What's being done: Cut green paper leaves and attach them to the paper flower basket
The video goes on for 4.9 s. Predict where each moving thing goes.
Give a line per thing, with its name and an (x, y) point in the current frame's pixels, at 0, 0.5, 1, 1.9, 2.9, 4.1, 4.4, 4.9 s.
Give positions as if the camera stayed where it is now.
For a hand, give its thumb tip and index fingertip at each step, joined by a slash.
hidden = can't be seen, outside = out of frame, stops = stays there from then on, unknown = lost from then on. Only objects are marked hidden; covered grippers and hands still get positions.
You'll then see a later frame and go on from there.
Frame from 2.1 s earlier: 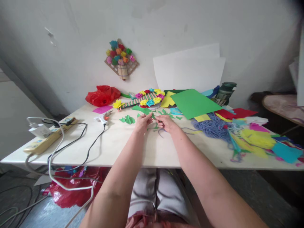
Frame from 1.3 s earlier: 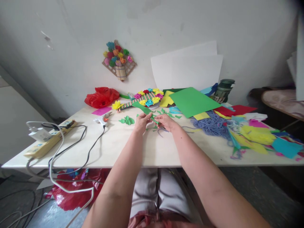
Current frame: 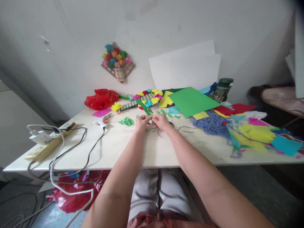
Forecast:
left hand: (153, 115)/(148, 120) (149, 113)/(146, 118) (150, 113)/(147, 118) (150, 114)/(148, 118) (145, 113)/(143, 116) (151, 115)/(147, 118) (147, 113)/(144, 116) (148, 112)/(147, 116)

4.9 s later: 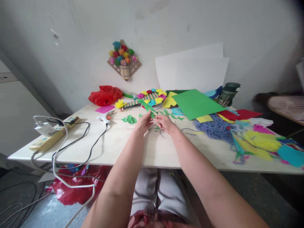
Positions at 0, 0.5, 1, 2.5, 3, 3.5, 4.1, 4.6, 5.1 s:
green paper piece: (147, 107) (149, 108) (145, 109) (138, 110) (136, 111) (135, 111) (133, 111) stops
black-handled scissors: (174, 125) (174, 125) (174, 125) (174, 125) hidden hidden (163, 113) (154, 121) (151, 120)
left hand: (152, 111)/(151, 115) (155, 114)/(153, 117) (151, 111)/(148, 115) (150, 112)/(146, 116) (147, 112)/(146, 114) (146, 112)/(144, 115) (144, 110)/(143, 114) stops
right hand: (153, 120)/(154, 121) (152, 118)/(156, 122) (153, 117)/(157, 121) (165, 118)/(165, 119) (167, 123)/(167, 120) (171, 122)/(171, 120) (164, 117)/(164, 111) (155, 125)/(154, 120) (149, 126)/(149, 124)

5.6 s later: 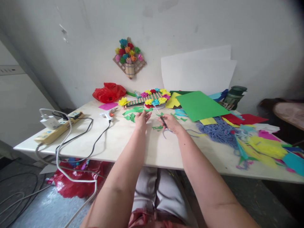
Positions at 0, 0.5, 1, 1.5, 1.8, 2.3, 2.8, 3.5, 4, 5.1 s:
green paper piece: (134, 111) (137, 109) (139, 110) (141, 110) (141, 110) (140, 110) (140, 110) (140, 108) stops
left hand: (145, 108)/(144, 112) (149, 108)/(147, 113) (150, 109)/(148, 114) (150, 110)/(149, 112) (150, 110)/(149, 112) stops
right hand: (156, 119)/(159, 120) (156, 120)/(159, 124) (155, 118)/(159, 123) (154, 117)/(159, 122) (154, 117)/(159, 122) (154, 119)/(158, 123) (155, 120)/(158, 123) (155, 122)/(160, 125) stops

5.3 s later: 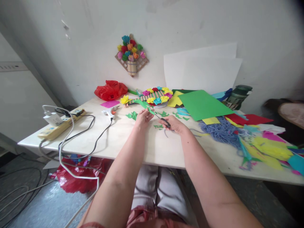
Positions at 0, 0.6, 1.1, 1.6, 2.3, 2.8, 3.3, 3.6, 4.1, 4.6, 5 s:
green paper piece: (143, 104) (143, 104) (144, 104) (145, 105) (146, 106) (145, 105) (147, 101) (149, 101) (153, 101) stops
left hand: (150, 108)/(147, 111) (150, 108)/(148, 110) (150, 108)/(149, 110) (148, 108)/(147, 110) (147, 108)/(146, 110) (149, 108)/(147, 110) (152, 109)/(150, 106) (155, 112)/(151, 104) (157, 112)/(152, 103) stops

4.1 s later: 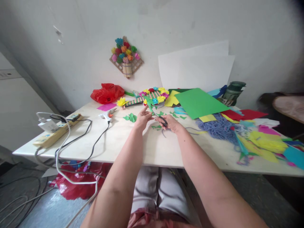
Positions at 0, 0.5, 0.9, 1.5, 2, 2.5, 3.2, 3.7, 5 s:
green paper piece: (149, 102) (150, 103) (151, 103) (151, 104) (151, 108) (152, 113) (153, 114) (153, 114) (156, 116)
left hand: (153, 113)/(149, 104) (155, 114)/(149, 104) (154, 114)/(147, 104) (153, 114)/(148, 104) (153, 114)/(147, 105) (153, 113)/(149, 109) (153, 113)/(151, 114) (153, 112)/(151, 114) (156, 114)/(154, 115)

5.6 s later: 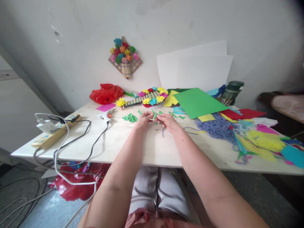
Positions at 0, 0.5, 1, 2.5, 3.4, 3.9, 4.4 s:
green paper piece: (155, 115) (157, 114) (156, 114) (152, 116) (137, 110) (131, 114) (125, 119)
left hand: (155, 114)/(153, 116) (157, 114)/(156, 116) (157, 115)/(156, 117) (151, 109)/(150, 114) (137, 109)/(136, 111) (133, 114)/(132, 110) (148, 120)/(152, 117)
right hand: (155, 116)/(156, 118) (158, 116)/(157, 118) (158, 117)/(157, 118) (151, 116)/(155, 120) (163, 111)/(162, 113) (169, 111)/(167, 111) (170, 112)/(168, 110)

